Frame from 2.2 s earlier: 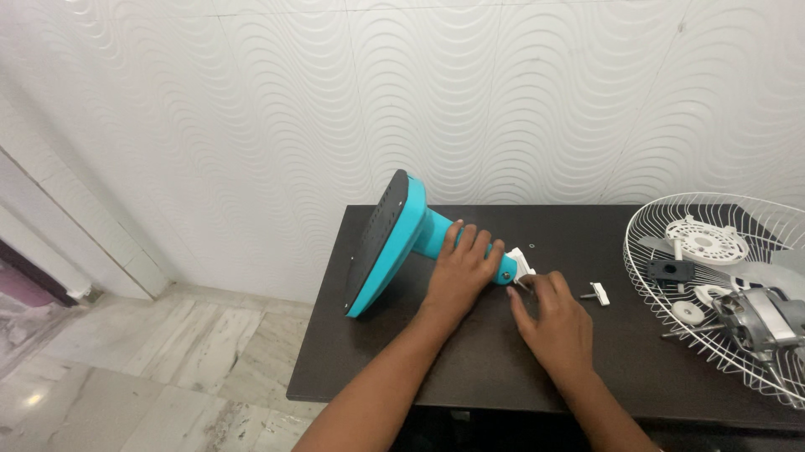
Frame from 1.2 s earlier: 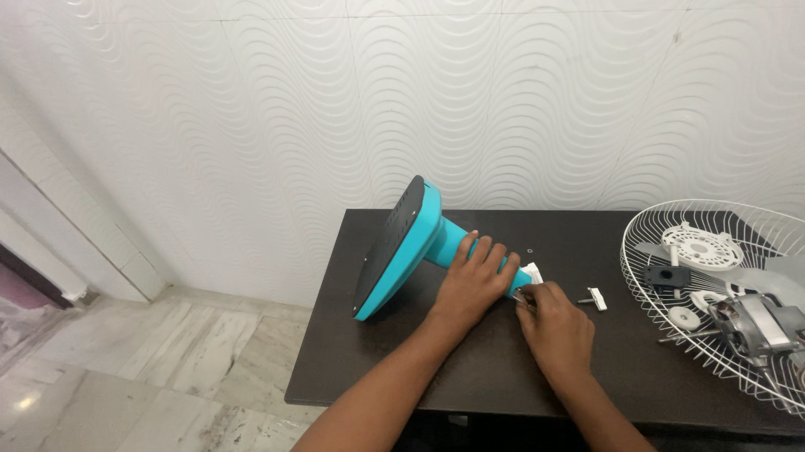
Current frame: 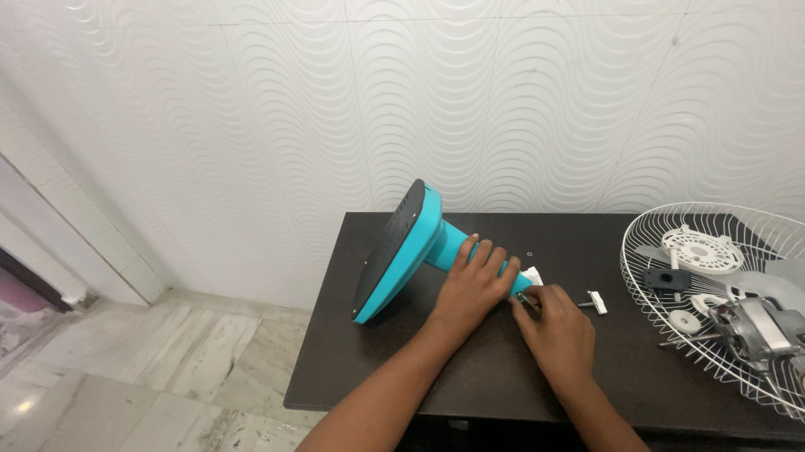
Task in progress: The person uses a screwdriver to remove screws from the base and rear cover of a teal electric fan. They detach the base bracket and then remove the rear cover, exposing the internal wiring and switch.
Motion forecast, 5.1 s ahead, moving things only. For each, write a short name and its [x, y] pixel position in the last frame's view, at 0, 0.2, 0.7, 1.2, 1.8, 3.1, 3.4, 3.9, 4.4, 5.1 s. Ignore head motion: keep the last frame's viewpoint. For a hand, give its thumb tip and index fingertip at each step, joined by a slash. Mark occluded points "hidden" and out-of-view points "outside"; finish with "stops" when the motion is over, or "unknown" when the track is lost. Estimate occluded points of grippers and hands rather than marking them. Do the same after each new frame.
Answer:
yellow-handled screwdriver: [532, 306] [530, 307] [528, 306] [525, 309] [523, 311] [682, 276] [698, 281] [663, 296] [660, 293] [566, 299]
right hand: [514, 304]/[530, 296] [516, 308]/[527, 299] [520, 310]/[527, 294] [514, 308]/[524, 301] [515, 312]/[522, 302] [657, 281]/[673, 279] [678, 296]/[687, 289] [682, 316]/[672, 303] [680, 306]/[657, 281] [540, 300]/[546, 279]

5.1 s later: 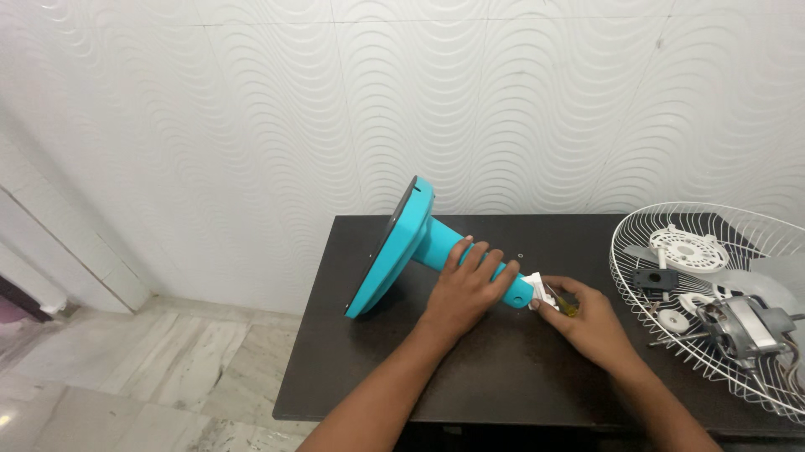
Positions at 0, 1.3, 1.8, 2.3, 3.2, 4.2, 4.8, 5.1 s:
teal fan base with black bottom cover: [409, 246] [419, 241] [421, 240] [424, 237] [440, 237] [450, 247] [445, 234] [460, 236]
yellow-handled screwdriver: [562, 303] hidden [677, 265] [535, 320] [529, 290] [542, 284] [535, 282] [500, 309]
white plastic neck bracket: [540, 290] [685, 290] [688, 308] stops
small silver screw: hidden hidden hidden hidden hidden hidden [420, 297] [449, 303]
small silver screw: hidden hidden hidden hidden hidden [460, 315] [492, 270] [512, 264]
left hand: [499, 278]/[513, 260] [504, 283]/[522, 268] [506, 286]/[526, 270] [504, 286]/[522, 257] [409, 228]/[405, 219] [419, 246]/[399, 227] [434, 254]/[413, 228] [451, 275]/[440, 242]
right hand: [536, 304]/[542, 282] [710, 294]/[704, 275] [684, 283]/[685, 261] [507, 321]/[520, 283] [519, 285]/[551, 245] [533, 289]/[540, 258] [526, 286]/[523, 262] [487, 312]/[482, 295]

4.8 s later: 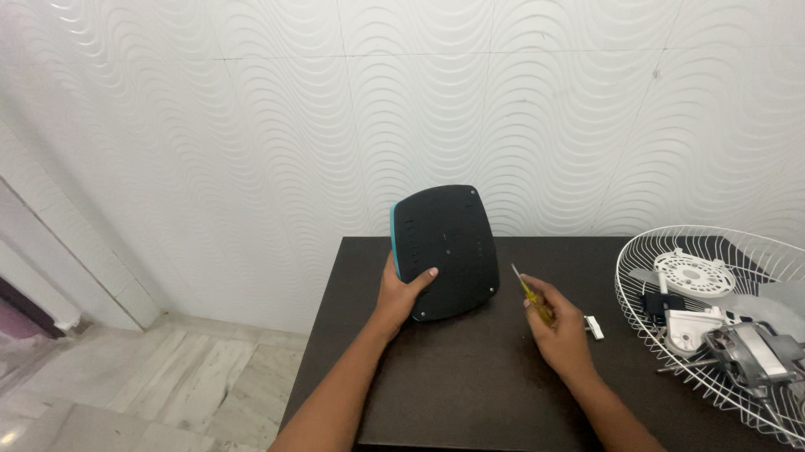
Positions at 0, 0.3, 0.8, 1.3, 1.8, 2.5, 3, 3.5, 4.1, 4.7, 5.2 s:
teal fan base with black bottom cover: [445, 252] [460, 254] [458, 247] [458, 245] [473, 247] [461, 248] stops
yellow-handled screwdriver: [536, 300] [500, 328] [500, 331] [499, 331] [489, 336] [479, 329] [475, 327] [481, 334] [485, 334] [488, 338] [479, 332]
small silver screw: [421, 315] [450, 321] [459, 315] [459, 313] [458, 314] stops
small silver screw: [492, 289] [511, 282] [505, 268] [505, 267] [510, 279] [503, 274] [499, 283] stops
left hand: [434, 272]/[414, 246] [452, 293]/[441, 260] [459, 297]/[440, 261] [459, 296]/[442, 259] [466, 302]/[452, 259] [460, 292]/[440, 260] stops
right hand: [527, 305]/[523, 280] [487, 330]/[483, 313] [492, 338]/[486, 324] [488, 338]/[483, 320] [483, 343]/[487, 328] [480, 347]/[482, 328] [487, 342]/[477, 327] [479, 343]/[483, 329] [484, 338]/[491, 332] [481, 347]/[484, 330] [482, 348]/[478, 331]

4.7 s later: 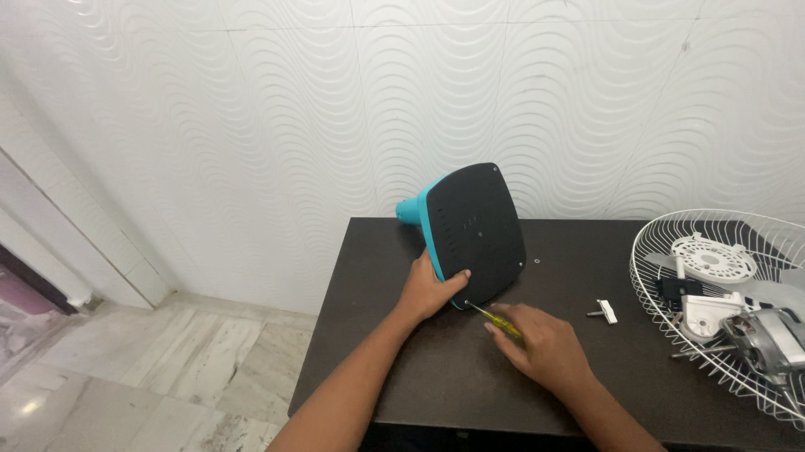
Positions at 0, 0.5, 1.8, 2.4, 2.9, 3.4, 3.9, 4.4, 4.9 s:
right hand: [492, 332]/[496, 315] [494, 333]/[490, 315] [479, 321]/[499, 320] stops

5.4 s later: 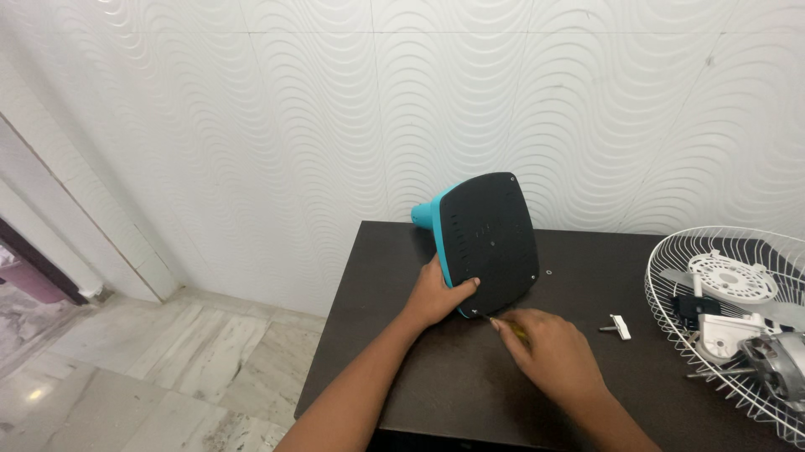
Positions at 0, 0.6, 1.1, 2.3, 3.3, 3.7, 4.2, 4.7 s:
teal fan base with black bottom cover: [485, 244] [486, 243] [484, 243] [494, 247] [495, 254] [482, 264] [488, 258] [481, 250]
yellow-handled screwdriver: [511, 326] [507, 327] [505, 323] [499, 325] [540, 308] [554, 302] [545, 306] [563, 302]
left hand: [475, 282]/[464, 252] [475, 280]/[463, 250] [474, 281]/[463, 251] [480, 285]/[472, 259] [475, 277]/[474, 257] [434, 248]/[437, 236] [444, 249]/[423, 212] [453, 249]/[423, 213]
right hand: [495, 328]/[505, 324] [498, 335]/[497, 318] [503, 332]/[509, 325] [484, 328]/[491, 321] [522, 312]/[516, 304] [536, 303]/[526, 294] [526, 301]/[520, 299] [537, 304]/[533, 297]

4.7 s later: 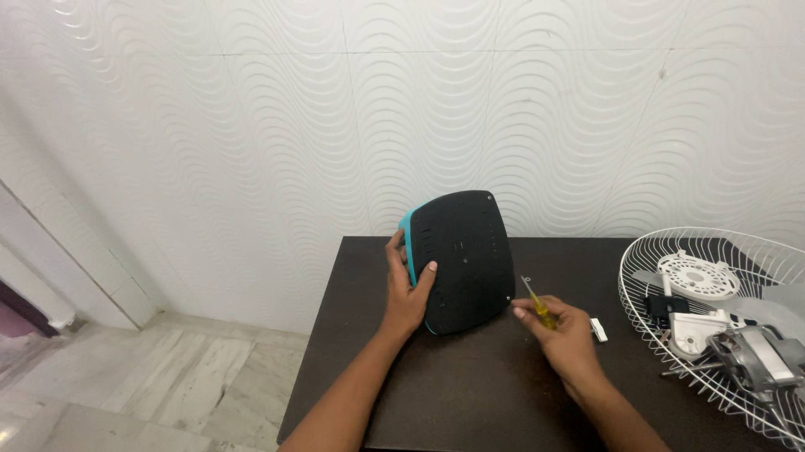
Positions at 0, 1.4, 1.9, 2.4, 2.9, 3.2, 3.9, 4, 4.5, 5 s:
yellow-handled screwdriver: [541, 309] [671, 266] [685, 299] [688, 291] [550, 321] [556, 321] [555, 320] [553, 320] [544, 309] [539, 308]
left hand: [432, 262]/[402, 227] [432, 260]/[402, 228] [433, 261]/[402, 227] [435, 262]/[404, 229] [449, 280]/[426, 245] [458, 300]/[441, 261] [456, 299]/[440, 264] [456, 298]/[440, 263] [453, 296]/[438, 262] [445, 292]/[429, 264]
right hand: [516, 312]/[512, 305] [663, 280]/[675, 269] [673, 313]/[684, 303] [661, 293]/[687, 315] [546, 326]/[547, 317] [544, 317]/[541, 309] [545, 315]/[545, 313] [543, 314]/[544, 312] [536, 305]/[540, 308] [526, 311]/[541, 312]

